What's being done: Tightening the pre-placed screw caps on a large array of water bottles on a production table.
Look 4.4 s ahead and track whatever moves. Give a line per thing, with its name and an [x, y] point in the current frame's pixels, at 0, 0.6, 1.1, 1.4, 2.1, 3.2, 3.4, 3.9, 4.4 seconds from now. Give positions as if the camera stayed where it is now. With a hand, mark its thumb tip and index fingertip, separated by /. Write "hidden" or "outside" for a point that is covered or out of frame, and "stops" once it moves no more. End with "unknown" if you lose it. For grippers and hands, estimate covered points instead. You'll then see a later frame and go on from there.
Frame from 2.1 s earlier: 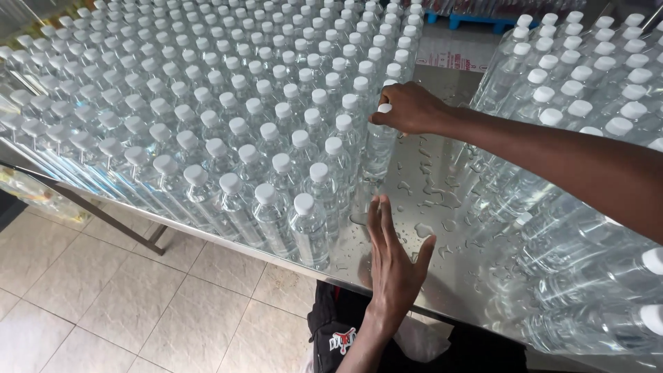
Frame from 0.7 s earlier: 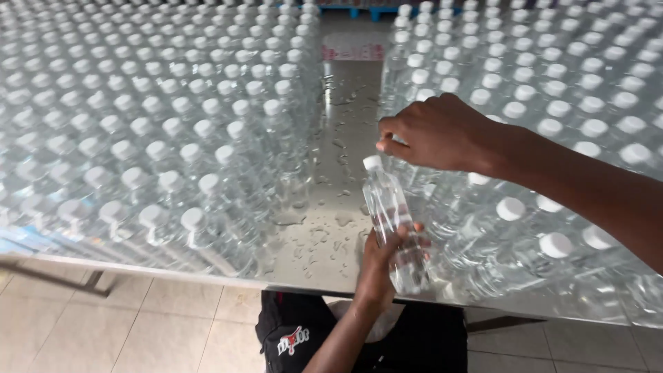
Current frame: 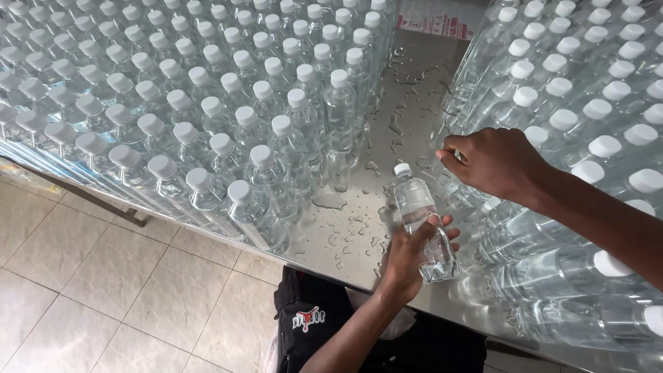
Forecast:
clear water bottle with white cap: [423, 222] [416, 216] [398, 230] [408, 219] [413, 258] [412, 299] [428, 316] [417, 273] [392, 199]
left hand: [435, 216]/[431, 210] [431, 250]/[420, 205] [400, 266]/[408, 224] [416, 256]/[398, 205] [396, 292]/[425, 251] [378, 329]/[425, 324] [393, 339]/[469, 319] [403, 309]/[436, 273] [394, 229]/[363, 188]
right hand: [448, 150]/[456, 159] [443, 164]/[420, 138] [427, 186]/[425, 184] [429, 171]/[466, 186] [450, 224]/[484, 218] [452, 298]/[460, 245] [456, 306]/[462, 276] [448, 196]/[489, 221] [379, 170]/[391, 171]

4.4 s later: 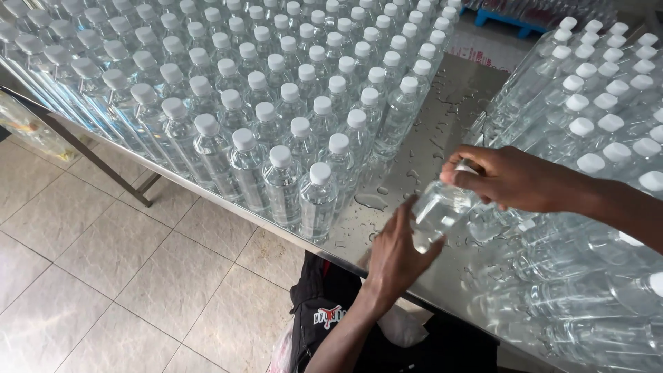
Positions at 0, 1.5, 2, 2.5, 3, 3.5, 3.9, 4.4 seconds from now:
clear water bottle with white cap: [440, 210] [392, 142] stops
clear water bottle with white cap: hidden [533, 199] [484, 244] [433, 249] [430, 251] [443, 268] [468, 316] [474, 262]
left hand: [444, 239]/[416, 196] [462, 249]/[445, 205] [498, 298]/[484, 228] [439, 283]/[454, 245] [435, 281]/[446, 243] [432, 293]/[460, 280] [434, 326]/[489, 328] [474, 304]/[464, 237]
right hand: [445, 179]/[449, 182] [548, 171]/[558, 169] [514, 228]/[486, 218] [478, 211]/[493, 217] [484, 221]/[488, 214] [490, 230]/[488, 210] [532, 310]/[527, 279] [503, 211]/[543, 231]

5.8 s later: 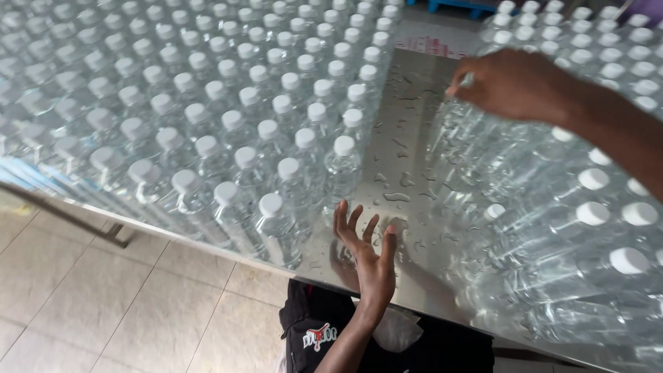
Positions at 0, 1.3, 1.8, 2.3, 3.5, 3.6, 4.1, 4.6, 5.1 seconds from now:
clear water bottle with white cap: [452, 124] [438, 254] [417, 246] [410, 243] [405, 241] [403, 238] [420, 241] [427, 237] [405, 222]
left hand: [389, 227]/[345, 202] [456, 259]/[454, 238] [422, 234]/[425, 226] [416, 232]/[418, 226] [410, 229]/[414, 223] [407, 228]/[411, 222] [421, 234]/[424, 234] [439, 230]/[436, 217] [433, 245]/[409, 210]
right hand: [449, 89]/[456, 86] [435, 177]/[424, 181] [471, 223]/[476, 214] [470, 221]/[487, 211] outside outside [535, 120]/[528, 114] [427, 146]/[435, 151] [423, 165]/[406, 171]

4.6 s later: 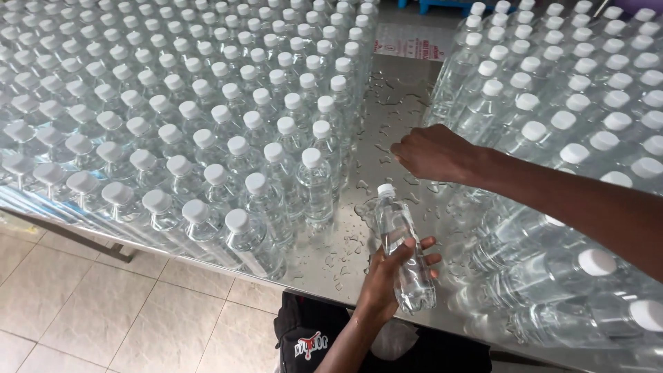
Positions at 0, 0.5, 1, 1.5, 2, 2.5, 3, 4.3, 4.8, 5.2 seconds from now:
clear water bottle with white cap: [402, 249] [378, 234] [384, 240] [370, 251] [379, 253] [369, 260] [404, 306] [334, 229] [305, 225] [305, 225]
left hand: [410, 241]/[412, 228] [403, 257]/[384, 222] [412, 266]/[382, 224] [386, 263]/[388, 243] [390, 258]/[398, 235] [358, 257]/[406, 247] [353, 302]/[417, 262] [368, 227]/[314, 224] [324, 237]/[324, 232] [370, 240]/[371, 235]
right hand: [402, 156]/[412, 161] [391, 179]/[378, 184] [384, 181]/[432, 193] [393, 189]/[391, 195] [384, 185]/[413, 194] [386, 192]/[418, 196] [426, 297]/[427, 257] [324, 211]/[337, 201] [364, 134]/[364, 125] [475, 95]/[496, 78]

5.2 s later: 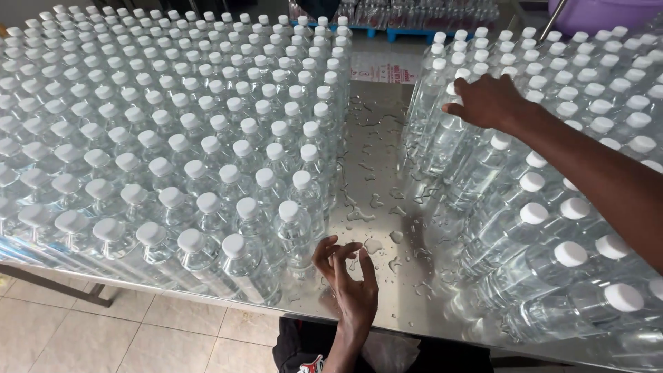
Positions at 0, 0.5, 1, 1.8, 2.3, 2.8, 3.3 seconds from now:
clear water bottle with white cap: [443, 140] [428, 199] [412, 263] [402, 262] [385, 258] [383, 273] [410, 309]
left hand: [362, 252]/[362, 248] [412, 259]/[363, 213] [411, 244]/[416, 240] [398, 244]/[406, 236] [389, 257]/[393, 238] [404, 283]/[401, 255] [413, 338]/[434, 303]
right hand: [445, 108]/[461, 92] [433, 175]/[434, 166] [383, 191]/[385, 185] [388, 185]/[395, 188] [389, 201]/[368, 196] [381, 210]/[415, 210] [434, 265]/[470, 254]

